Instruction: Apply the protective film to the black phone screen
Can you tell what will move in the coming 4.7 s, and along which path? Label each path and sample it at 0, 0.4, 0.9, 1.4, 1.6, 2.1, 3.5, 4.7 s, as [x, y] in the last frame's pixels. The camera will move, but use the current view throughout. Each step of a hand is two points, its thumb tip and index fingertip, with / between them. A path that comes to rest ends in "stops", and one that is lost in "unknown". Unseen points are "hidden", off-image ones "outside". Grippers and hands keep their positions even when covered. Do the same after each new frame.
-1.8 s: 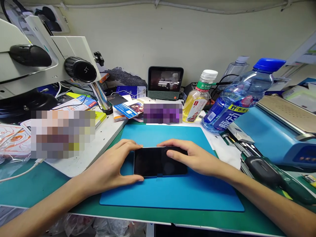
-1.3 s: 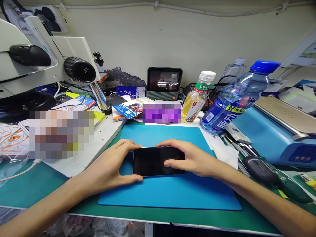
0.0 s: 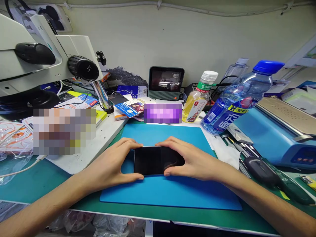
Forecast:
right hand: [163, 177]/[156, 147] [168, 159]/[156, 144] [170, 172]/[157, 144] [164, 164]/[156, 147] [166, 172]/[156, 146] [165, 178]/[156, 145] [173, 165]/[167, 175] [174, 171]/[162, 169]

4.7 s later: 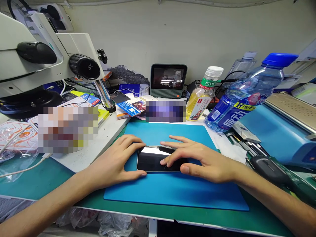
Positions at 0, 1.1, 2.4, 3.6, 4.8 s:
right hand: [177, 171]/[166, 168] [180, 162]/[176, 168] [182, 160]/[177, 167] [178, 169]/[169, 169] [184, 164]/[181, 172]

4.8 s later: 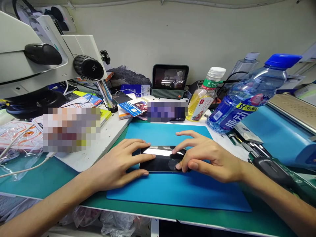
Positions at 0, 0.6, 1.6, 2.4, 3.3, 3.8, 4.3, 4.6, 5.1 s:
right hand: [187, 164]/[183, 173] [183, 161]/[173, 164] [184, 174]/[179, 174] [185, 162]/[179, 167] [185, 164]/[180, 169] [185, 168]/[180, 171] [185, 177]/[182, 178] [184, 180]/[180, 179] [182, 173]/[174, 170]

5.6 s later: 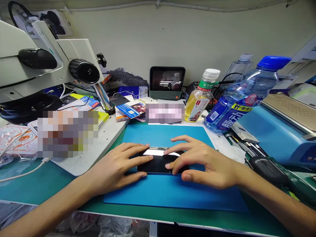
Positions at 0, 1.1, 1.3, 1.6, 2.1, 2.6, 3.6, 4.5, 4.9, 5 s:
left hand: [142, 173]/[153, 158] [142, 172]/[152, 156] [142, 171]/[152, 161] [144, 172]/[152, 164] stops
right hand: [179, 178]/[174, 177] [176, 175]/[174, 180] [177, 166]/[169, 169] [174, 175]/[159, 162] [182, 172]/[173, 174] [186, 170]/[169, 173] [184, 163]/[170, 167] [192, 164]/[174, 171] [182, 170]/[170, 172] [179, 176]/[167, 172]

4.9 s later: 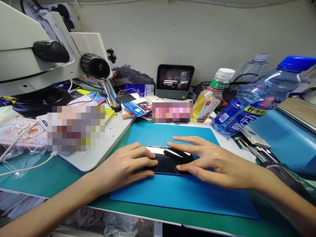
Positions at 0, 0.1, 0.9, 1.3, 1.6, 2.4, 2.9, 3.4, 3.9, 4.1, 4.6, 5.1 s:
white cleaning cloth: [242, 153] [242, 153] [242, 153] [242, 153] [242, 153] [246, 162] [201, 170] [189, 154] [182, 159] [180, 158] [170, 157] [171, 168]
left hand: [153, 173]/[158, 165] [153, 173]/[158, 165] [152, 173]/[159, 166] [151, 172]/[155, 164] [154, 173]/[153, 146] stops
right hand: [191, 173]/[178, 173] [189, 178]/[175, 174] [191, 174]/[182, 176] [183, 184]/[167, 168] [173, 200]/[156, 165] [241, 159]/[234, 152] [199, 180]/[192, 168] [182, 170]/[179, 150] [174, 181]/[175, 155] [169, 180]/[172, 155] [159, 171]/[164, 150] [161, 188]/[165, 162]

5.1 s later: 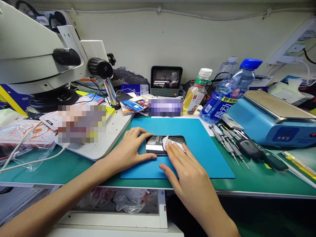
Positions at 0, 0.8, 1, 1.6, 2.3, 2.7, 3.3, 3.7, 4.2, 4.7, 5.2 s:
white cleaning cloth: [169, 144] [154, 136] [154, 144] [150, 143] [148, 148] [153, 137] [159, 138] [166, 138] [172, 144] [179, 148] [177, 141]
left hand: [155, 155]/[154, 135] [153, 152]/[154, 129] [154, 155]/[154, 127] [141, 139]/[153, 131] [138, 132]/[142, 137] [140, 134]/[142, 141] stops
right hand: [162, 164]/[164, 145] [149, 152]/[151, 137] [151, 166]/[152, 147] [143, 164]/[143, 145] [139, 173]/[145, 149] [146, 155]/[150, 138] [156, 155]/[157, 140] [162, 152]/[162, 138] [172, 163]/[170, 145] [177, 169]/[177, 148] [176, 160]/[176, 141]

